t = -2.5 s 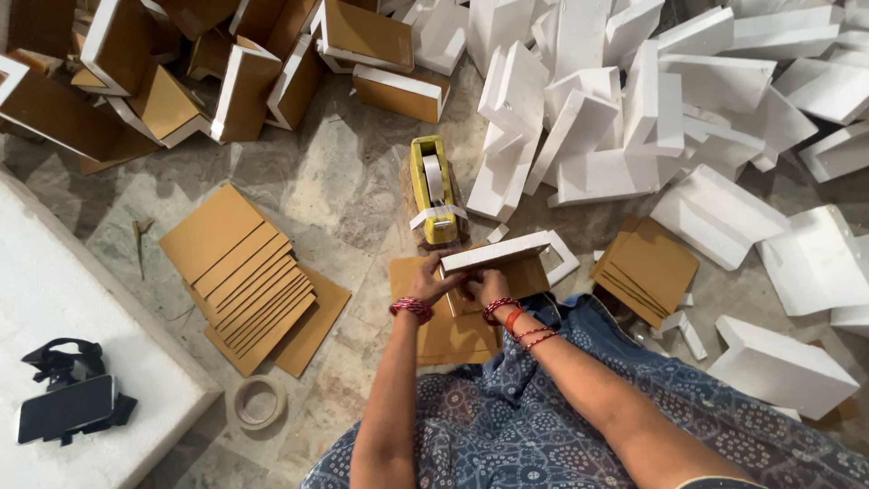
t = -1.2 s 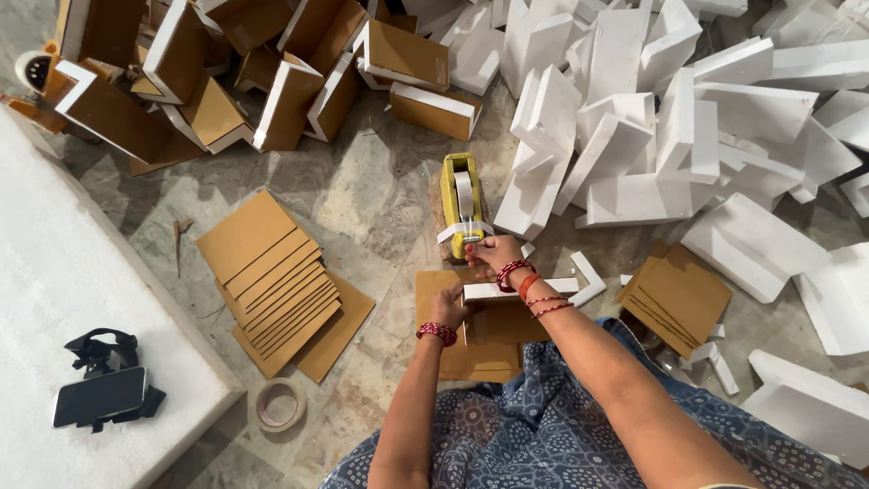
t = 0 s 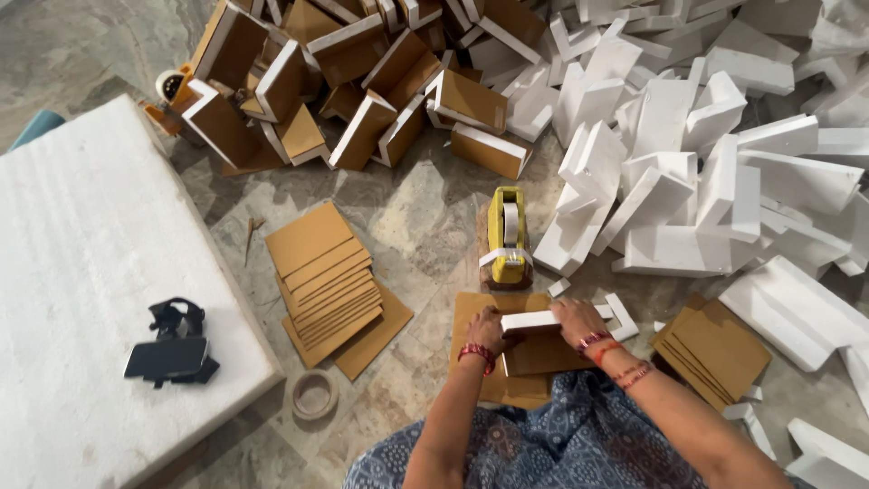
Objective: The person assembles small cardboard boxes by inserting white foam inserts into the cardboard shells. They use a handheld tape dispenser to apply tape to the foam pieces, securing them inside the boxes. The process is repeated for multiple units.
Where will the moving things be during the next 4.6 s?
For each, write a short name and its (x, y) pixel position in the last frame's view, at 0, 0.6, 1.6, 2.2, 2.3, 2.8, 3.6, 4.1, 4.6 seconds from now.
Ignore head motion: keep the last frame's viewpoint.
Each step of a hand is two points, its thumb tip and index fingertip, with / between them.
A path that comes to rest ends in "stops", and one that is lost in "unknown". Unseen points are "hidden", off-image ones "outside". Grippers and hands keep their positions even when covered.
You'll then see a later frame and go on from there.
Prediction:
white L-shaped foam piece: (675, 250) (675, 250) (649, 271) (518, 331) (524, 337) (509, 349) (500, 333) (501, 320) (492, 321)
large creased brown cardboard sheet: (492, 356) (492, 356) (492, 356) (493, 329) (496, 337) (499, 304) (498, 310) (506, 299) (503, 295)
left hand: (519, 339)/(505, 319) (451, 351)/(438, 326) (490, 315)/(488, 264) (474, 296)/(470, 286) (477, 307)/(471, 288) (470, 285)/(466, 273) (481, 312)/(480, 297) (482, 305)/(489, 290) (482, 299)/(493, 279)
right hand: (563, 323)/(553, 310) (670, 180)/(669, 167) (658, 254)/(651, 241) (548, 302)/(537, 267) (551, 303)/(539, 282) (530, 329)/(514, 322) (509, 305)/(497, 286) (558, 312)/(554, 267) (536, 308)/(544, 278)

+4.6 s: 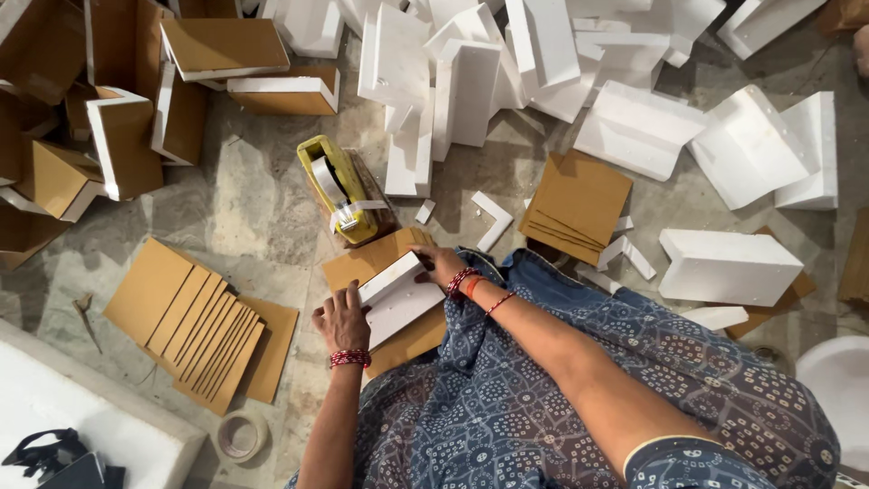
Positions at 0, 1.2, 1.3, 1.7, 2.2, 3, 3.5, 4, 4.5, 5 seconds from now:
white L-shaped foam piece: (398, 297) (398, 294) (396, 299) (393, 293) (395, 295) (381, 288) (367, 296) (371, 293) (371, 291) (368, 299)
small creased brown cardboard sheet: (581, 200) (581, 200) (581, 200) (567, 198) (581, 196) (383, 330) (376, 330) (379, 320) (386, 315) (383, 324)
left hand: (354, 307)/(354, 283) (364, 309)/(345, 283) (365, 302)/(353, 282) (361, 300)/(352, 284) (366, 298)/(354, 280) (370, 293)/(367, 279) (375, 331)/(355, 293) (352, 306)/(350, 285) (354, 305)/(353, 283) (367, 308)/(353, 288)
right hand: (415, 282)/(410, 247) (416, 278)/(419, 260) (410, 281)/(409, 260) (567, 204)/(570, 183) (615, 186)/(629, 171) (382, 313)/(379, 310) (371, 307)/(360, 301) (411, 324)/(399, 314) (408, 277)/(407, 253) (411, 287)/(390, 269)

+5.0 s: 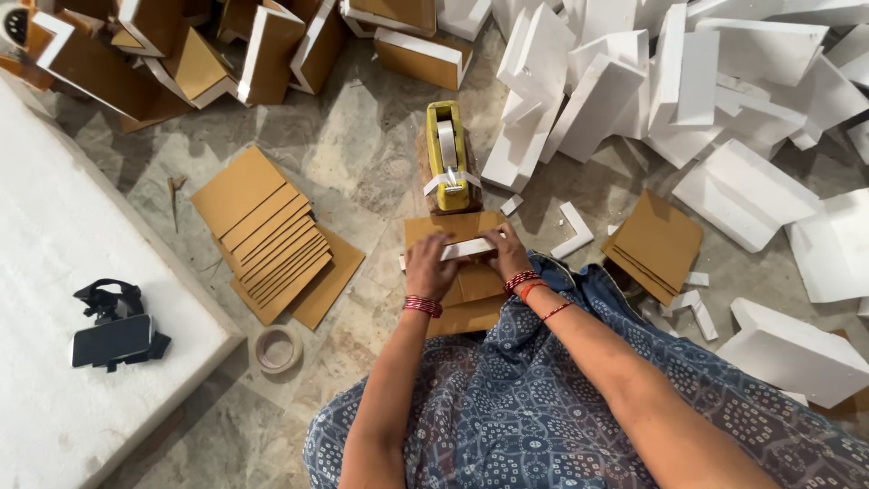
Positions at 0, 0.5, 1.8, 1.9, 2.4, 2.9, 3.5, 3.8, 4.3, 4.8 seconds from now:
white L-shaped foam piece: (456, 253) (448, 250) (431, 243) (431, 245) (433, 243) (434, 244) (434, 245) (435, 243) (439, 244) (461, 244)
small creased brown cardboard sheet: (463, 281) (454, 279) (437, 275) (439, 278) (440, 273) (445, 272) (443, 270) (442, 268) (447, 273) (464, 275)
left hand: (454, 261)/(448, 237) (411, 238)/(409, 242) (451, 249)/(456, 232) (450, 249)/(455, 232) (455, 249)/(456, 230) (461, 252)/(458, 233) (460, 251)/(459, 231) (463, 249)/(459, 228) (465, 249)/(459, 231) (430, 257)/(426, 240)
right hand: (493, 258)/(482, 233) (484, 259)/(477, 235) (478, 264)/(476, 266) (477, 269)/(479, 269) (469, 251)/(486, 247) (466, 196)/(467, 206) (458, 202)/(463, 210) (478, 236)/(487, 227) (475, 253)/(468, 215) (479, 254)/(488, 232)

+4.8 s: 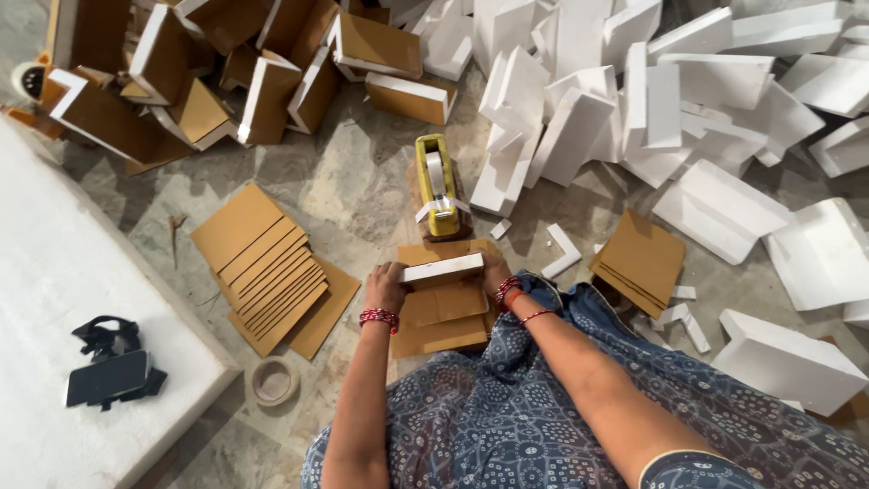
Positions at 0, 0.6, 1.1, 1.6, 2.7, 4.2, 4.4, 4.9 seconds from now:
white L-shaped foam piece: (443, 270) (471, 253) (486, 252) (487, 256) (486, 260) (483, 257) (435, 265) (423, 263)
small creased brown cardboard sheet: (447, 299) (480, 284) (489, 280) (493, 283) (478, 291) (489, 262) (448, 292) (436, 289)
left hand: (414, 283)/(409, 267) (448, 271)/(439, 248) (447, 270)/(442, 251) (443, 276)/(447, 252) (452, 272)/(445, 260) (469, 259)/(454, 241) (440, 270)/(447, 246) (432, 270)/(442, 245)
right hand: (461, 279)/(468, 257) (454, 206)/(457, 205) (459, 278)/(458, 284) (459, 281)/(453, 280) (438, 225)/(439, 230) (500, 250)/(511, 250) (491, 299)/(492, 306) (434, 206)/(446, 211)

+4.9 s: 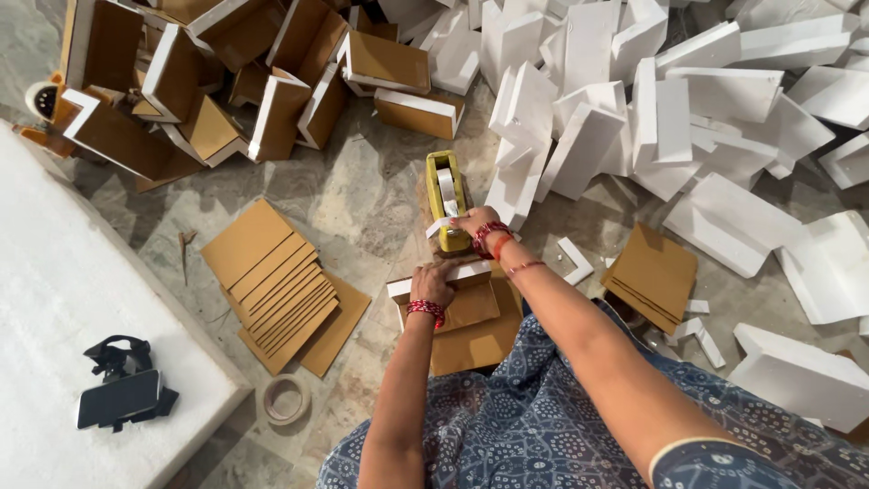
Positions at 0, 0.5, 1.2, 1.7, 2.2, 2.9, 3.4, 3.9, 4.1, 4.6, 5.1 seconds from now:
white L-shaped foam piece: (440, 280) (441, 278) (439, 286) (438, 292) (440, 288) (444, 285) (466, 276) (499, 272) stops
small creased brown cardboard sheet: (454, 306) (454, 307) (454, 310) (454, 316) (456, 313) (459, 313) (475, 304) (500, 302) (507, 297) stops
left hand: (450, 286)/(459, 261) (451, 286)/(458, 267) (452, 294)/(456, 272) (450, 297)/(456, 274) (453, 294)/(458, 272) (459, 293)/(462, 273) (427, 296)/(419, 276) (464, 284)/(456, 266) (465, 280)/(459, 262) (463, 292)/(465, 264) (466, 280)/(457, 270)
right hand: (450, 221)/(461, 225) (484, 299)/(493, 293) (486, 274)/(495, 268) (459, 241)/(458, 245) (458, 262)/(470, 262) (482, 288)/(479, 261) (504, 263)/(502, 249) (454, 219)/(465, 224) (469, 269)/(474, 274) (480, 299)/(476, 298) (481, 284)/(483, 286)

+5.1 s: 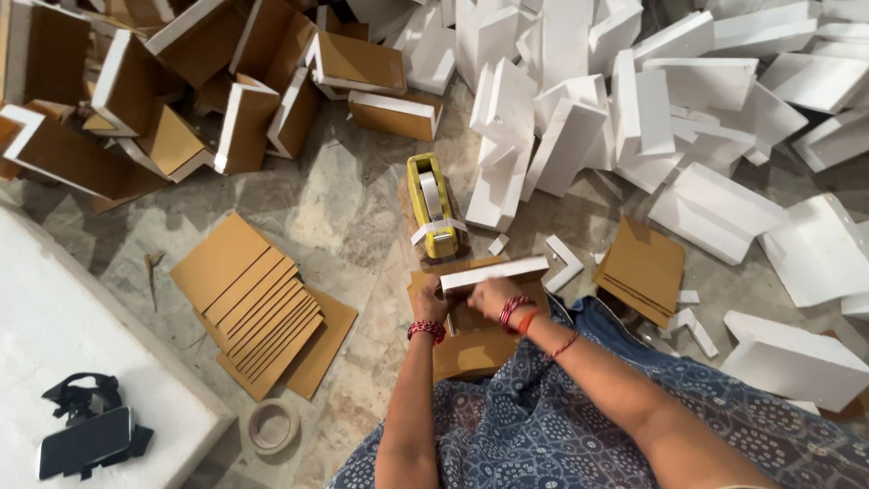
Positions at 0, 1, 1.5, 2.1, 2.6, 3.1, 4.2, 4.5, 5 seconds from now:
white L-shaped foam piece: (566, 147) (566, 147) (566, 147) (566, 147) (566, 147) (555, 172) (446, 329) (450, 314) (465, 304)
large creased brown cardboard sheet: (464, 345) (464, 345) (464, 345) (464, 345) (464, 345) (464, 345) (443, 283) (454, 290) (466, 275)
left hand: (456, 290)/(445, 279) (459, 293)/(440, 274) (465, 291)/(448, 280) (441, 338)/(421, 311) (452, 317)/(440, 275) (462, 325)/(453, 266) (415, 281)/(413, 277) (442, 306)/(432, 287) (435, 302)/(435, 280)
right hand: (471, 293)/(474, 294) (461, 269)/(467, 268) (477, 285)/(467, 255) (499, 22)/outside (520, 148)/(537, 104) (583, 164)/(583, 162) (468, 300)/(447, 280) (459, 282)/(441, 261) (476, 292)/(464, 251)

